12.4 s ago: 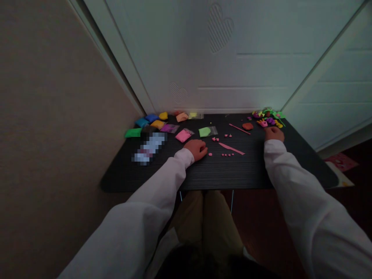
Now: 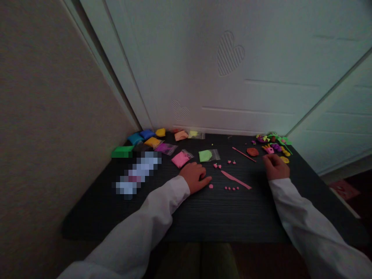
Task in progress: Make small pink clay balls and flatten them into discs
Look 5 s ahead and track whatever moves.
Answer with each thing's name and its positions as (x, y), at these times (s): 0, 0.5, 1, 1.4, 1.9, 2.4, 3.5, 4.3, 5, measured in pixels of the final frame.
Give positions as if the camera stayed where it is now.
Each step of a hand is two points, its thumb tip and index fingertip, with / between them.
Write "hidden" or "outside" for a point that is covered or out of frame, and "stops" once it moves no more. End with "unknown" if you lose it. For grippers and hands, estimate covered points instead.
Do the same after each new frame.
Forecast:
right hand: (261, 161)/(261, 156) (216, 198)/(210, 190) (216, 197)/(209, 188) (217, 198)/(210, 188) (217, 197)/(210, 189) (218, 196)/(211, 187) (218, 196)/(211, 188) (218, 197)/(212, 191) (217, 196)/(213, 192)

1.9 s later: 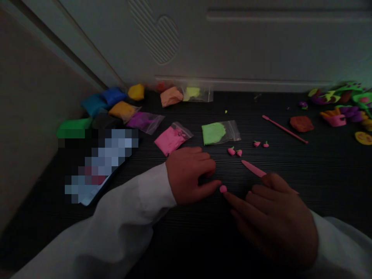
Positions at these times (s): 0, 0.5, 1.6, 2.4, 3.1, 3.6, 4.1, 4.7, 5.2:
left hand: (219, 183)/(207, 179) (222, 187)/(208, 179) (226, 188)/(209, 178) (228, 189)/(212, 178) (229, 190)/(212, 177) (229, 190)/(211, 178) (224, 178)/(211, 176) (227, 185)/(210, 177) (227, 185)/(211, 177)
right hand: (235, 213)/(223, 195) (237, 212)/(223, 192) (237, 211)/(224, 194) (236, 212)/(226, 199) (236, 212)/(227, 201) (237, 213)/(228, 202) (238, 212)/(226, 196) (237, 211)/(224, 194) (238, 213)/(226, 197)

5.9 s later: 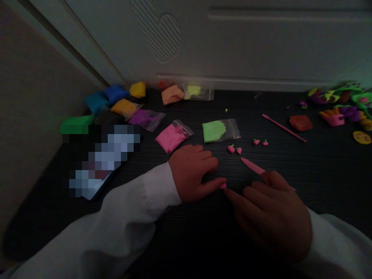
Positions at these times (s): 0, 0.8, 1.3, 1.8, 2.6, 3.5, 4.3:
left hand: (225, 183)/(209, 174) (220, 181)/(209, 175) (222, 184)/(209, 175) (222, 178)/(209, 174) (222, 176)/(209, 174) (222, 176)/(209, 175) (219, 174)/(208, 174)
right hand: (236, 207)/(225, 193) (238, 202)/(227, 187) (233, 207)/(222, 189) (235, 205)/(223, 189) (232, 205)/(222, 187) (232, 202)/(222, 186) (253, 187)/(242, 175)

